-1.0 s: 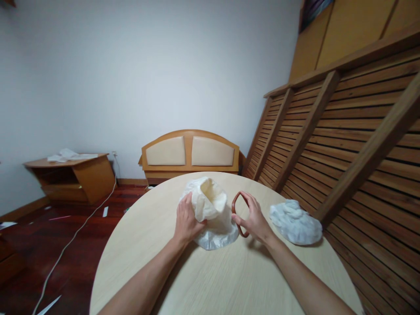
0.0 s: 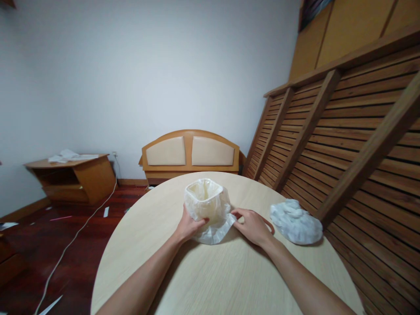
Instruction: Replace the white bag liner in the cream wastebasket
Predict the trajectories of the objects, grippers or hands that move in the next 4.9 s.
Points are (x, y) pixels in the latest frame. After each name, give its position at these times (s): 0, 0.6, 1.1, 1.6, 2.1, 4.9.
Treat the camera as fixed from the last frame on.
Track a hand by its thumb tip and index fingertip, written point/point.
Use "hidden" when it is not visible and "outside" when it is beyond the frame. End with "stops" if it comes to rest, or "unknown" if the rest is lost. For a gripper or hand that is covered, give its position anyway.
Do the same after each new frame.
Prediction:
cream plastic wastebasket: (200, 206) (207, 206) (207, 206) (207, 206) (207, 206) (189, 197)
white plastic bag liner: (208, 210) (213, 204) (209, 200) (207, 200) (210, 197) (229, 218)
right hand: (233, 219)/(230, 218) (239, 208)/(237, 207) (234, 211)/(232, 214) (236, 206)/(235, 209) (244, 203)/(238, 200) (243, 206)/(245, 209)

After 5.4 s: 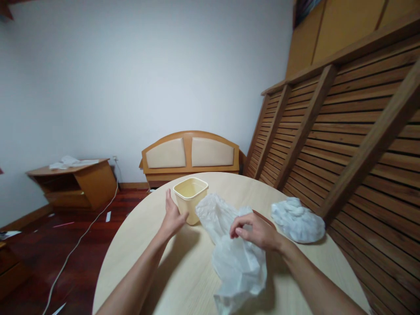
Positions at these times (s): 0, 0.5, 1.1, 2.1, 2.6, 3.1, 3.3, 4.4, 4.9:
cream plastic wastebasket: (191, 200) (190, 198) (190, 198) (190, 198) (190, 198) (190, 198) (190, 198) (197, 204) (209, 203)
white plastic bag liner: (233, 249) (245, 258) (226, 242) (219, 221) (201, 227) (162, 219) (163, 220) (150, 227) (150, 227)
white plastic bag with handles: (298, 221) (298, 221) (298, 221) (298, 221) (298, 221) (298, 221) (298, 221) (234, 251) (234, 255)
left hand: (183, 207)/(169, 186) (214, 245)/(230, 223) (192, 221)/(197, 218) (202, 222)/(206, 195) (194, 208)/(189, 201) (148, 197)/(138, 193) (161, 197)/(152, 187) (200, 214)/(180, 190) (212, 226)/(214, 212)
right hand: (235, 230)/(231, 235) (252, 222)/(238, 211) (261, 198)/(263, 196) (235, 207)/(234, 203) (241, 209)/(237, 201) (282, 203)/(295, 194) (286, 207)/(297, 200) (234, 218)/(238, 200) (226, 222)/(222, 211)

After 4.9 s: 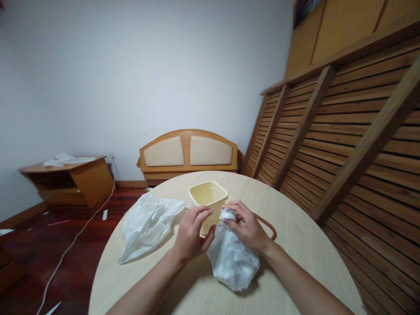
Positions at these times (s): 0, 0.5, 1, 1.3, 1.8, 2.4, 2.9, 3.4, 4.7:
white plastic bag with handles: (233, 253) (236, 257) (228, 255) (229, 255) (224, 250) (230, 250) (236, 252) (228, 259) (226, 261)
left hand: (211, 225)/(213, 211) (224, 230)/(224, 225) (217, 216)/(214, 223) (217, 218)/(214, 227) (211, 216)/(217, 215) (213, 223)/(206, 212) (227, 234)/(219, 206) (231, 235)/(218, 200) (215, 217)/(220, 220)
right hand: (224, 220)/(221, 210) (224, 219)/(225, 221) (223, 228)/(221, 219) (228, 221)/(229, 224) (239, 206)/(236, 202) (230, 229)/(225, 199) (237, 215)/(236, 206) (239, 222)/(232, 205) (237, 214)/(228, 196)

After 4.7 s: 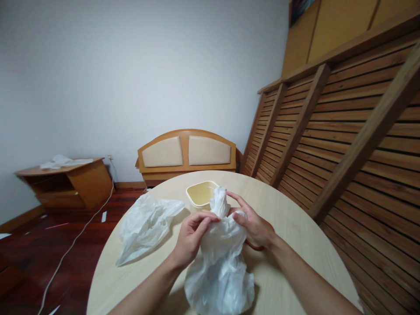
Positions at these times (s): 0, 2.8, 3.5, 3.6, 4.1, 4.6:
white plastic bag with handles: (220, 261) (221, 263) (219, 260) (220, 249) (220, 222) (217, 246)
left hand: (211, 217)/(216, 220) (190, 211)/(190, 208) (190, 202)/(185, 200) (182, 198)/(176, 197) (164, 187)/(169, 180) (192, 198)/(193, 197)
right hand: (233, 213)/(225, 195) (250, 209)/(245, 191) (241, 197)/(239, 196) (260, 173)/(258, 170) (278, 159)/(277, 153) (238, 215)/(235, 207)

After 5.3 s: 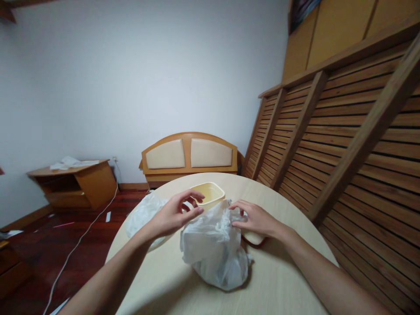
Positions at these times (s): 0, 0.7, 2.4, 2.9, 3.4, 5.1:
white plastic bag with handles: (215, 245) (217, 248) (224, 215) (232, 238) (223, 238) (231, 241)
left hand: (205, 208)/(204, 201) (220, 213)/(215, 216) (175, 148)/(173, 149) (232, 183)/(223, 171) (208, 216)/(192, 187) (214, 263)/(213, 229)
right hand: (233, 224)/(228, 211) (226, 205)/(226, 202) unknown

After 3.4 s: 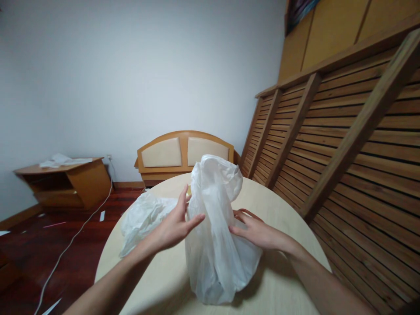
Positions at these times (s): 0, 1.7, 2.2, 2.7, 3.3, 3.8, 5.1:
white plastic bag with handles: (219, 234) (226, 237) (231, 247) (228, 253) (227, 250) (228, 251) (221, 171)
left hand: (204, 213)/(188, 185) (209, 258)/(208, 226) (216, 260)/(218, 250) (218, 260)/(208, 222) (226, 265)/(212, 219) (208, 241)/(218, 228) (207, 214)/(185, 190)
right hand: (228, 228)/(223, 217) (233, 261)/(221, 246) unknown

